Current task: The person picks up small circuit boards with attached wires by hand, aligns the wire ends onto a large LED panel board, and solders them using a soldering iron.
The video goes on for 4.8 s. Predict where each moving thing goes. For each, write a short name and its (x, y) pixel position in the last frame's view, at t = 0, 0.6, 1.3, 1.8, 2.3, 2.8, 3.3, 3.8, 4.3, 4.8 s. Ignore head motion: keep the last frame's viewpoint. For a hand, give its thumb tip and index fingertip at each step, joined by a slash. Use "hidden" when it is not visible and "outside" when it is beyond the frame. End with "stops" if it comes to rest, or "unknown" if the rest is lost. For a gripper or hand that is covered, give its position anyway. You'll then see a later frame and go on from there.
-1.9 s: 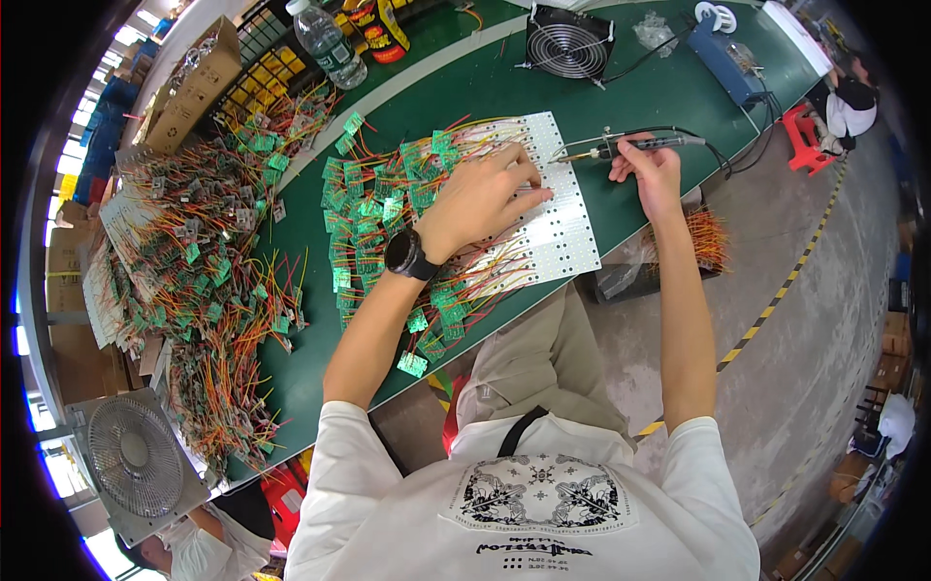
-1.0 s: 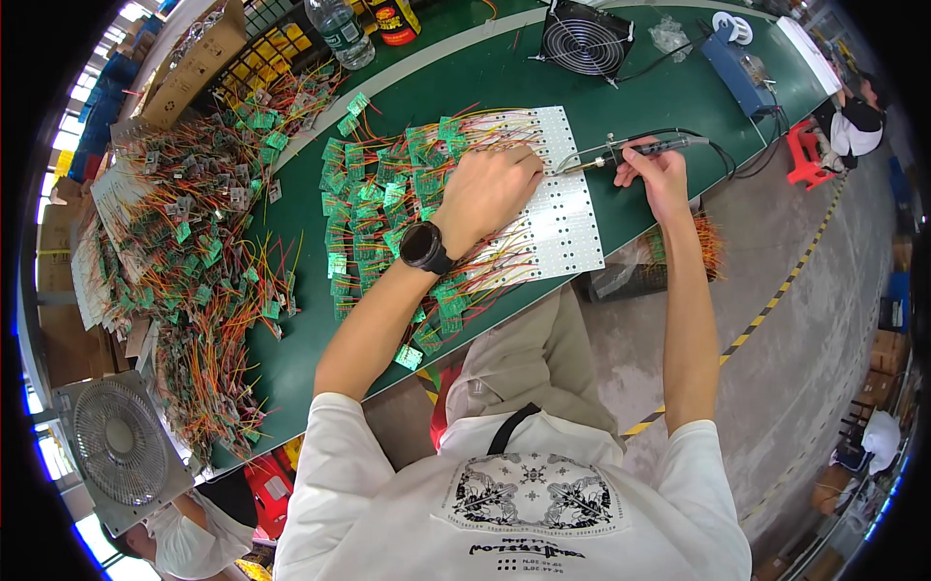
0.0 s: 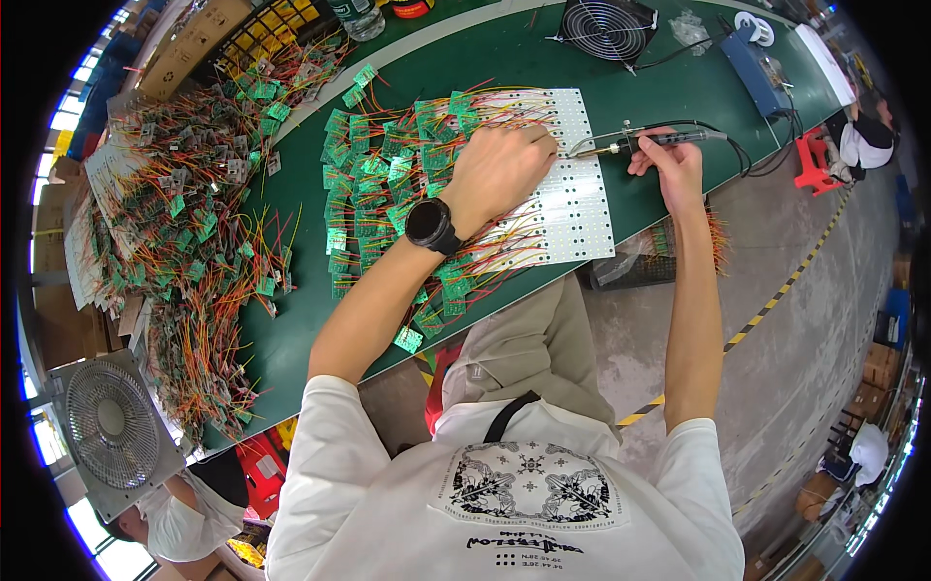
soldering iron: (659, 138) (661, 136) (657, 132) (660, 126) (658, 125) (658, 122) (662, 118) (652, 118) stops
small green circuit board with wires: hidden hidden hidden hidden hidden hidden hidden hidden (175, 420) (258, 375)
left hand: (552, 158)/(544, 155) (552, 158)/(546, 151) (290, 297)/(272, 284) (235, 344)/(205, 338) (217, 414)/(197, 416) (229, 412)/(217, 411) (223, 410)/(211, 411) (211, 419)/(207, 416) (171, 418)/(171, 409) (266, 383)/(259, 375)

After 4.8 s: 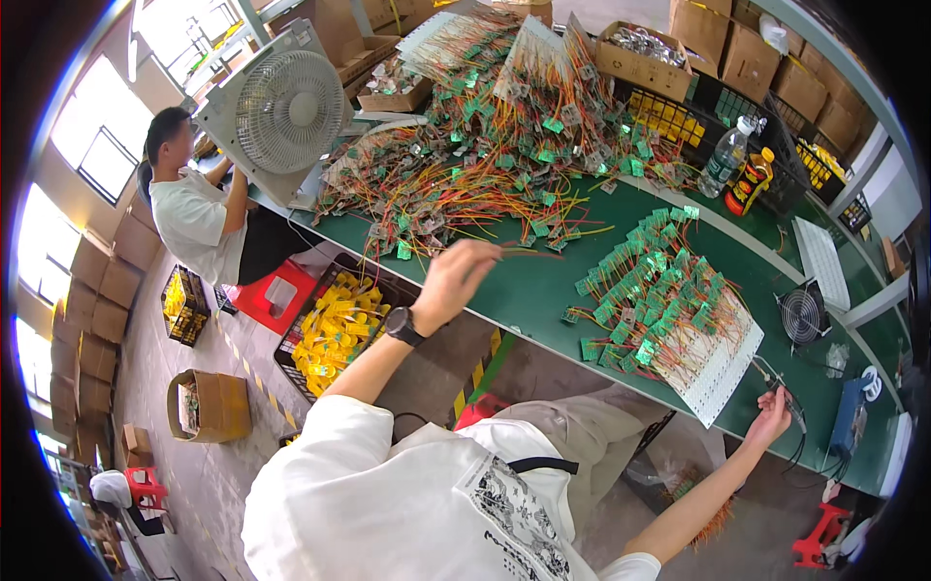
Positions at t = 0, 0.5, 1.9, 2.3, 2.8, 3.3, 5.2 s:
small green circuit board with wires: (495, 253) (516, 290) (734, 322) hidden hidden hidden hidden
left hand: (488, 262)/(497, 254) (515, 274)/(509, 264) (749, 329)/(756, 332) (730, 355)/(727, 353) (717, 360)/(714, 357) (717, 354)/(714, 353) (715, 390)/(703, 375)

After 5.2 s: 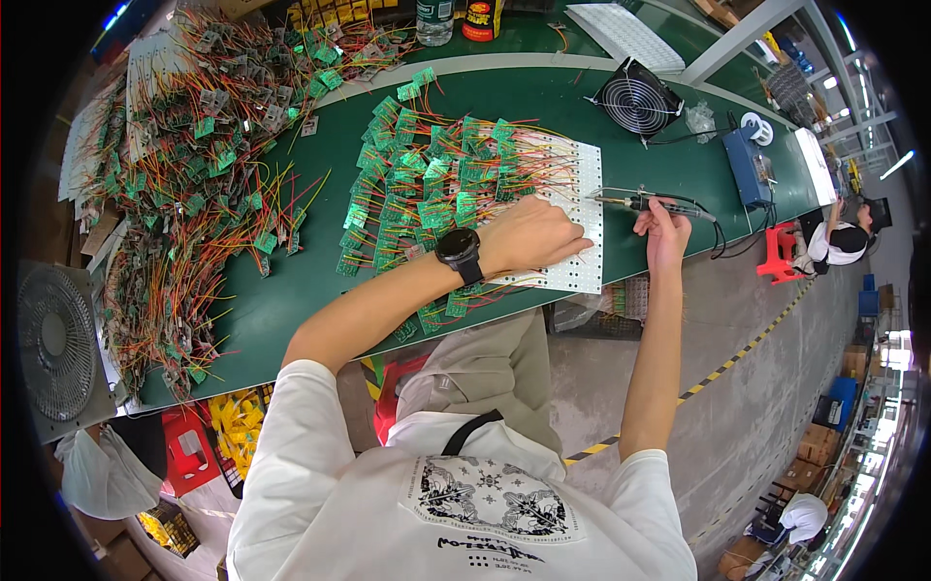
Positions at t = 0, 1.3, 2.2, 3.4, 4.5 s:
small green circuit board with wires: hidden hidden hidden (283, 290) (300, 304)
left hand: (580, 248)/(555, 240) (568, 209)/(557, 206) (567, 216)/(563, 196) (302, 291)/(286, 277) (296, 292)/(296, 280)

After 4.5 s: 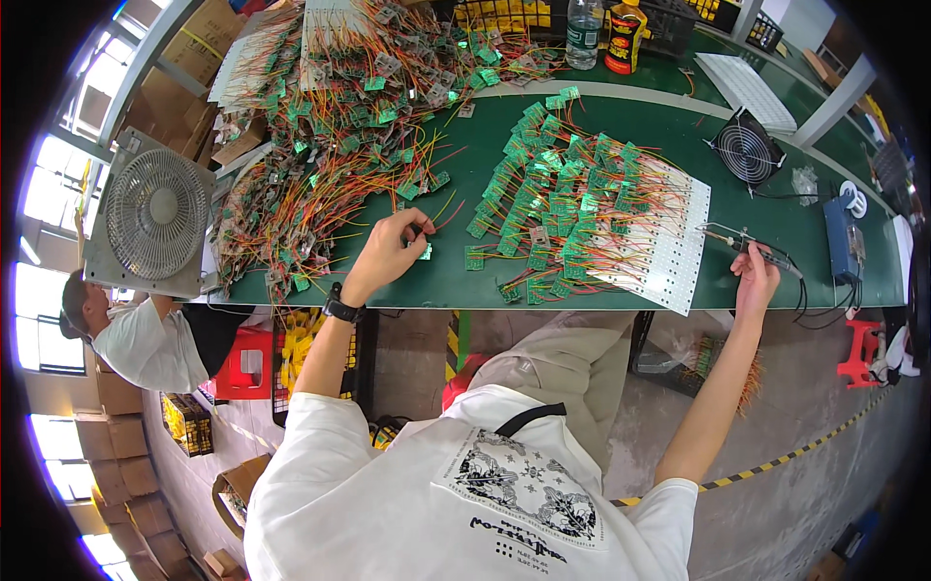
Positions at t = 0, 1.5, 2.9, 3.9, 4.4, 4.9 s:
left hand: (423, 239)/(426, 230) (668, 240)/(667, 236) (666, 238)/(662, 234) (665, 244)/(662, 236) stops
right hand: (754, 244)/(750, 239) (753, 250)/(752, 245) (748, 260)/(744, 253) stops

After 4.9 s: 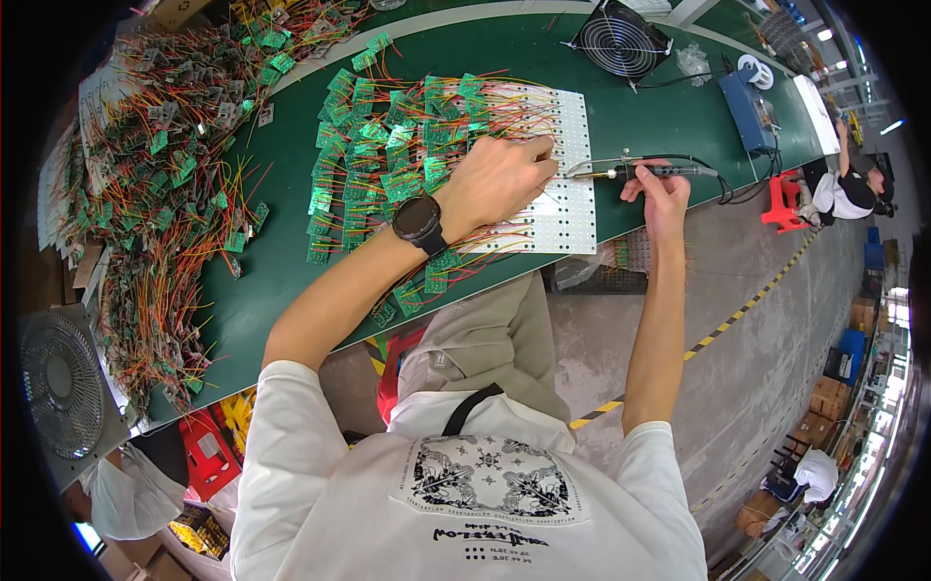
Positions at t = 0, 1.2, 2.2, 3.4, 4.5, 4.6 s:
small green circuit board with wires: (260, 214) (261, 212) (291, 283) hidden hidden hidden
left hand: (543, 181)/(538, 173) (264, 231)/(253, 224) (281, 271)/(279, 259) (560, 179)/(557, 180) (537, 184)/(536, 181) (536, 183)/(535, 181)

